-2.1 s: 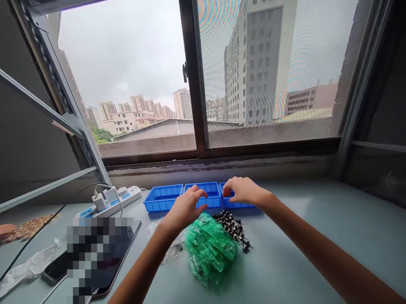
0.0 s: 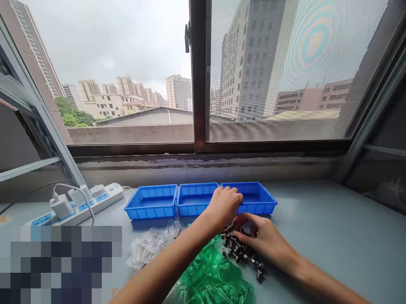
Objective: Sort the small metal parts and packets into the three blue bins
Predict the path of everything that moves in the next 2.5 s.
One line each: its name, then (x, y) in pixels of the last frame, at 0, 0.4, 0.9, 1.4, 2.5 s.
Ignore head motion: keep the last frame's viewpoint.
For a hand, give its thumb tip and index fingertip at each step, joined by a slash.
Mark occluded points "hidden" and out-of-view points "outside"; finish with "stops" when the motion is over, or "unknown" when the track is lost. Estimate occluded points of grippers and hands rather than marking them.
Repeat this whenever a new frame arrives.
small dark metal part: hidden hidden (245, 199) (243, 207) (229, 246)
left hand: (237, 206)/(239, 205) (235, 203)/(237, 205) (251, 209)/(249, 202) (251, 215)/(240, 209) (227, 255)/(228, 253)
right hand: (234, 230)/(232, 228) (236, 219)/(236, 209) (247, 201)/(244, 195) (244, 209)/(236, 201) (231, 254)/(224, 246)

